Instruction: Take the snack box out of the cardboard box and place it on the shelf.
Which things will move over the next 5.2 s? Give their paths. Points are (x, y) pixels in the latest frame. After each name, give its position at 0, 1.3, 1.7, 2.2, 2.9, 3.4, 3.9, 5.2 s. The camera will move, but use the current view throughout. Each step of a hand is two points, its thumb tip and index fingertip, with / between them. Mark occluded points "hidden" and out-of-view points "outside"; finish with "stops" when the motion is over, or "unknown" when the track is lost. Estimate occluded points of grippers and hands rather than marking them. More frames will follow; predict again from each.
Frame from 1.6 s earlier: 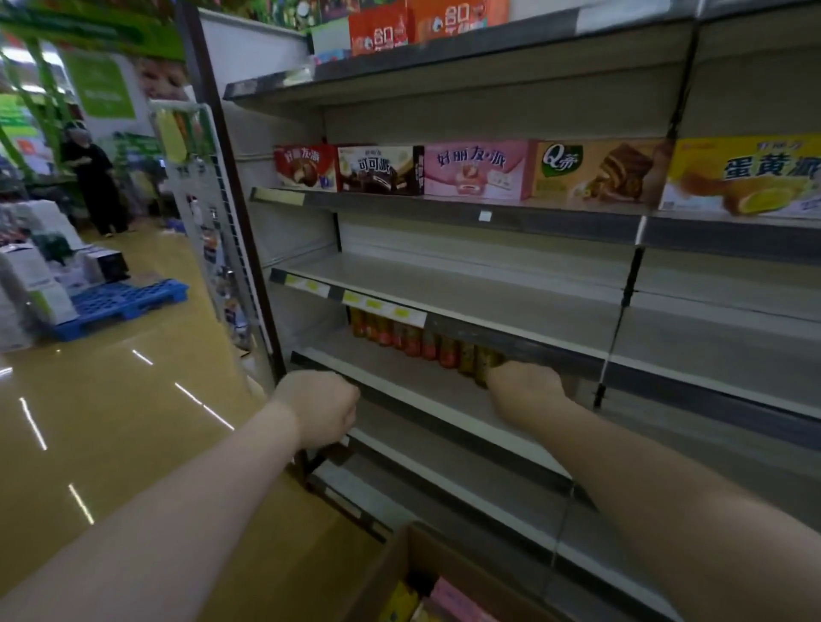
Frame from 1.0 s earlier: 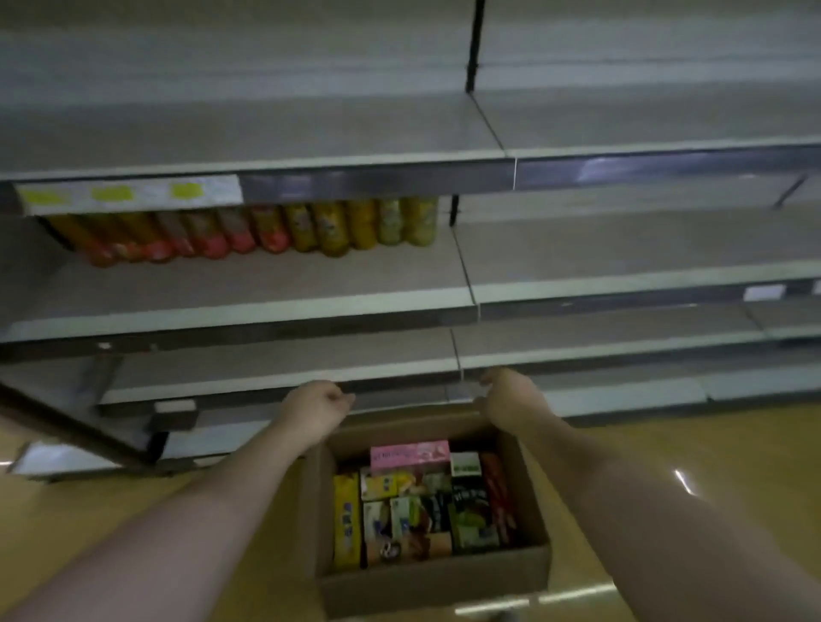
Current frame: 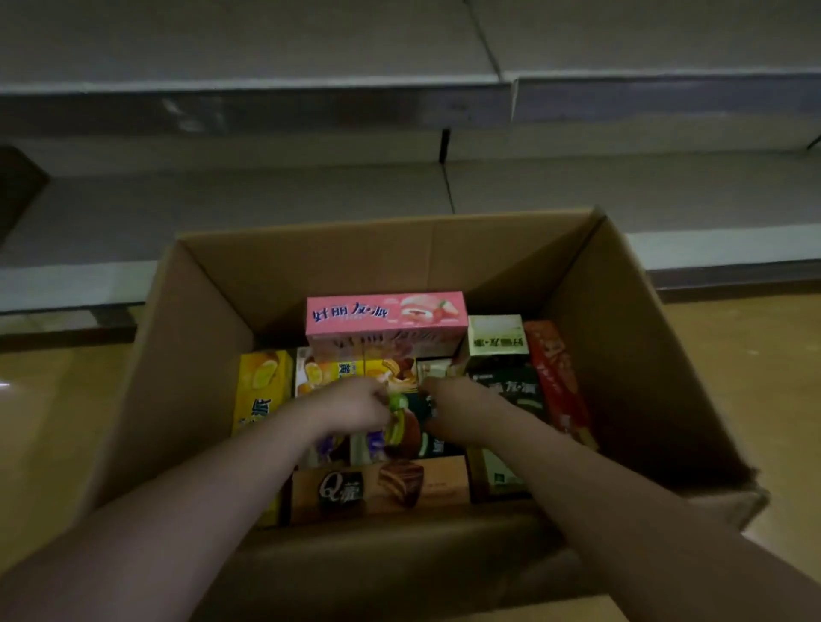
orange Q chocolate cake box: (381, 487) (371, 488) (375, 475) (285, 383) (229, 334) (241, 294) (241, 286) hidden
pink strawberry pie box: (386, 323) (386, 323) (386, 323) (386, 323) (403, 336) (450, 309) (396, 266) hidden
left hand: (393, 413)/(387, 404) (348, 507)/(402, 441) (371, 513)/(416, 479) (313, 401)/(320, 305) (302, 350)/(285, 279) (252, 331)/(251, 262) (253, 318)/(251, 265) unknown
right hand: (426, 424)/(422, 402) (409, 444)/(408, 423) (420, 425)/(426, 411) (445, 335)/(439, 333) (415, 355)/(425, 307) (468, 322)/(484, 267) (437, 313)/(444, 260) outside/(702, 49)

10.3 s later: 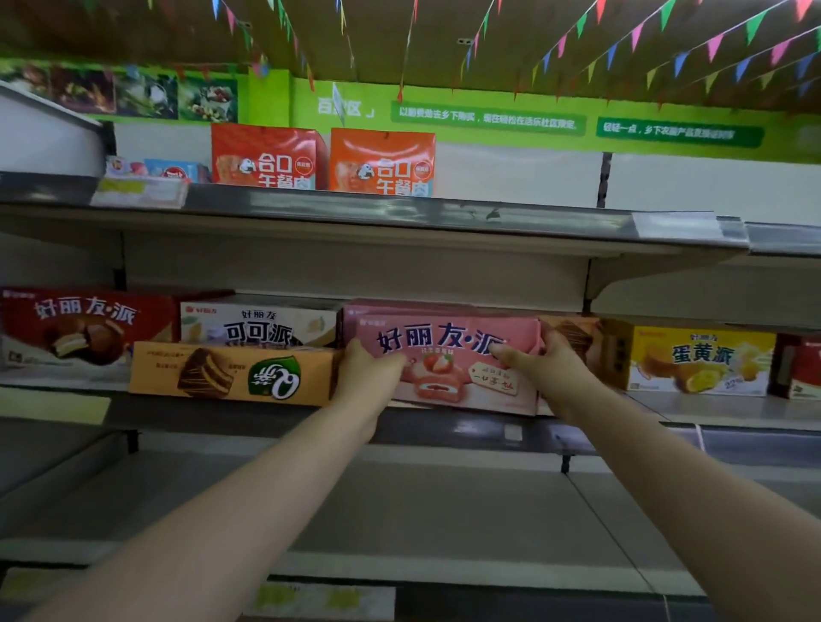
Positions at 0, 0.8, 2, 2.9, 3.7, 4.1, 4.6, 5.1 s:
orange Q chocolate cake box: (233, 373) (233, 373) (211, 377) (444, 386) (580, 468) (578, 378) (650, 381) (588, 363)
pink strawberry pie box: (445, 362) (417, 350) stops
left hand: (409, 359)/(388, 343) (427, 343)/(401, 347) (141, 310)/(122, 318) (330, 401)/(330, 372) (571, 436)/(524, 351) (511, 365)/(499, 360) (580, 376)/(567, 362) (582, 372)/(544, 339)
right hand: (487, 348)/(510, 329) (456, 318)/(459, 326) (277, 339)/(280, 337) (529, 386)/(537, 348) (651, 443)/(653, 354) (687, 397)/(667, 384) (730, 381)/(730, 362) (620, 366)/(627, 360)

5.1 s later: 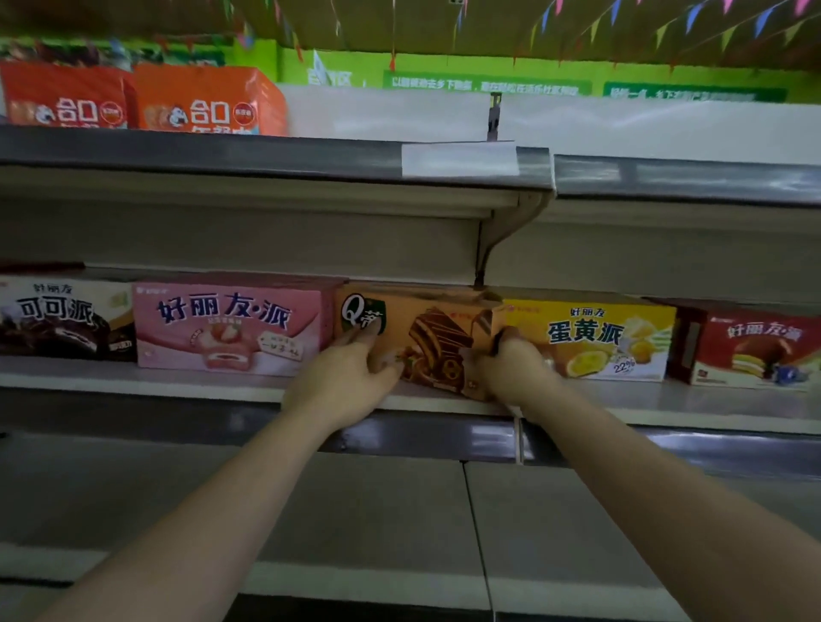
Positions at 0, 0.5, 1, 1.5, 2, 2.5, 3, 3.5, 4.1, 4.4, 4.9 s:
orange Q chocolate cake box: (421, 342) (415, 343) (412, 338) (416, 331) (415, 326) (417, 328) (410, 333) (410, 333) hidden hidden hidden
left hand: (402, 353)/(378, 313) (402, 354)/(378, 308) (407, 367)/(379, 315) (401, 380)/(377, 335) (418, 378)/(382, 335) (386, 339)/(385, 337) (285, 348)/(294, 366) outside outside outside outside
right hand: (461, 345)/(483, 338) (479, 352)/(476, 340) (476, 340)/(493, 341) (489, 333)/(498, 324) (491, 330)/(492, 324) (493, 343)/(498, 328) (510, 358)/(512, 361) outside outside outside outside

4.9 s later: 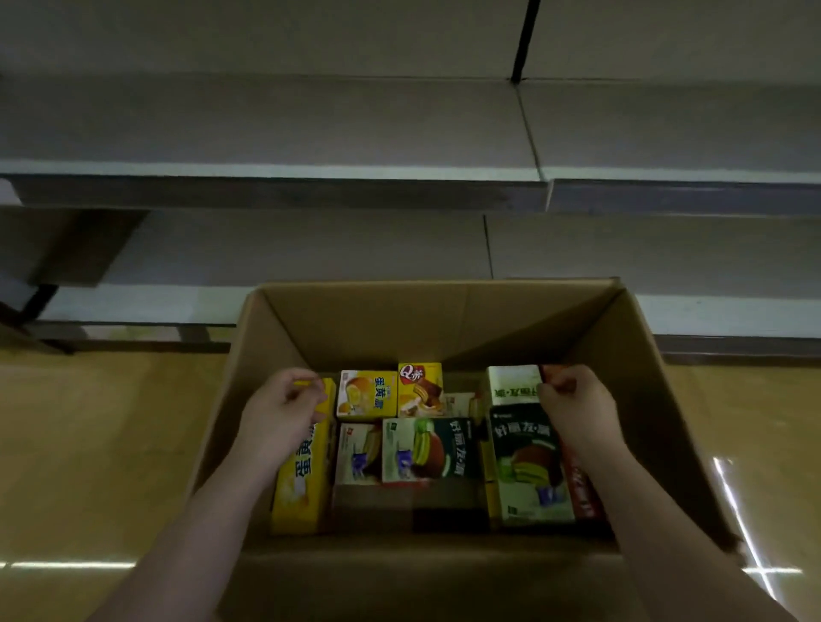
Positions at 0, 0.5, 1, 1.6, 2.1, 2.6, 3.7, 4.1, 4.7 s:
tall green matcha pie box: (531, 464) (531, 466) (529, 468) (512, 470) (490, 471) (419, 384) (387, 376) (354, 314) (355, 306)
small green matcha pie box: (514, 385) (514, 385) (514, 385) (514, 385) (514, 385) hidden (509, 399) (476, 337) (460, 296)
left hand: (316, 381)/(323, 376) (405, 375)/(410, 372) (388, 382)/(393, 382) (388, 379)/(396, 378) (366, 376)/(375, 374) (420, 386)/(386, 384) (384, 371)/(377, 371) (349, 326)/(348, 308) (343, 317)/(353, 305)
right hand: (539, 384)/(549, 378) (531, 428)/(554, 407) (490, 459)/(556, 410) (494, 491)/(525, 462) (474, 492)/(501, 471) (428, 401)/(422, 385) (500, 418)/(510, 368) (504, 322)/(503, 314) (475, 342)/(463, 296)

